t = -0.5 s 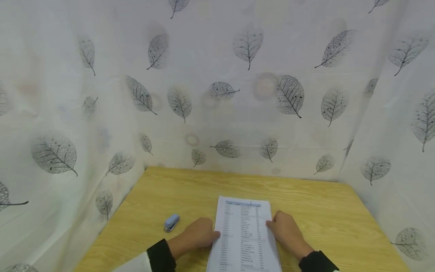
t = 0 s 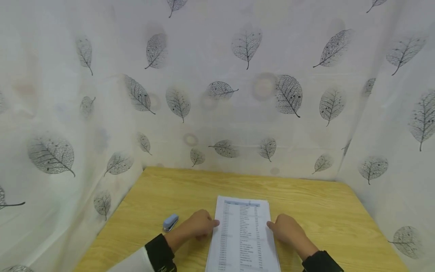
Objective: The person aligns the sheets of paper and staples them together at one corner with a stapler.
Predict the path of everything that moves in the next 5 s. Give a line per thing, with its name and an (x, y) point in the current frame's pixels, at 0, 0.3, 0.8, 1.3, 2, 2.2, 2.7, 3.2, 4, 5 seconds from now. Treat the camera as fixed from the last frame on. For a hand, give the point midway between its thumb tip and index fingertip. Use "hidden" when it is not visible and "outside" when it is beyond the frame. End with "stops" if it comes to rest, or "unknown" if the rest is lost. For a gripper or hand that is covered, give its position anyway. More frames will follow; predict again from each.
stack of printed paper sheets: (243, 235) (243, 235) (243, 234) (243, 234) (241, 227) (240, 223) (241, 235) (241, 231) (242, 215) (243, 202)
left hand: (215, 228) (216, 225) (218, 226) (220, 222) (217, 210) (216, 205) (221, 220) (221, 215) (217, 199) (219, 189)
right hand: (273, 229) (271, 230) (271, 232) (271, 232) (268, 220) (267, 212) (266, 227) (265, 221) (265, 198) (269, 196)

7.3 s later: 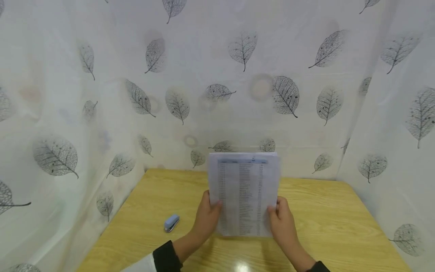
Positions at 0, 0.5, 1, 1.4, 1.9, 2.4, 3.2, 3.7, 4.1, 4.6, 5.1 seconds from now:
stack of printed paper sheets: (244, 196) (246, 217) (249, 234) stops
left hand: (219, 196) (216, 200) (212, 201) (217, 201) (225, 197) (224, 199) (225, 204) (226, 203) stops
right hand: (270, 203) (272, 216) (275, 238) (277, 234) (244, 205) (234, 209) (234, 208) (235, 208) (237, 201) stops

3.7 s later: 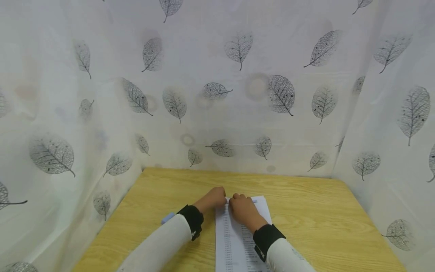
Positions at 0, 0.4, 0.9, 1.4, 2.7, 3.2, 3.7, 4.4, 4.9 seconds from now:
small light blue stapler: (167, 218) (167, 218) (167, 218) (167, 218) (167, 218) (175, 221) (192, 214) (214, 205) (217, 203)
left hand: (223, 201) (224, 201) (224, 199) (226, 200) (188, 209) (179, 212) unknown
right hand: (232, 206) (234, 199) (233, 197) (232, 198) (233, 198) (234, 199) (233, 199) (230, 202) (230, 203)

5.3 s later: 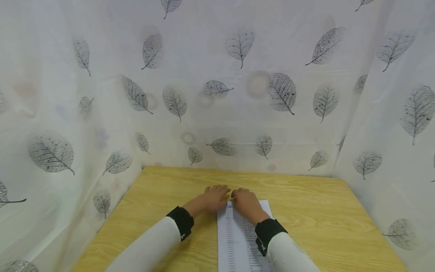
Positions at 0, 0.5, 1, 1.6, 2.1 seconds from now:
left hand: (229, 196) (234, 201) (234, 199) (237, 202) (236, 195)
right hand: (233, 199) (242, 198) (241, 198) (238, 197) (243, 197)

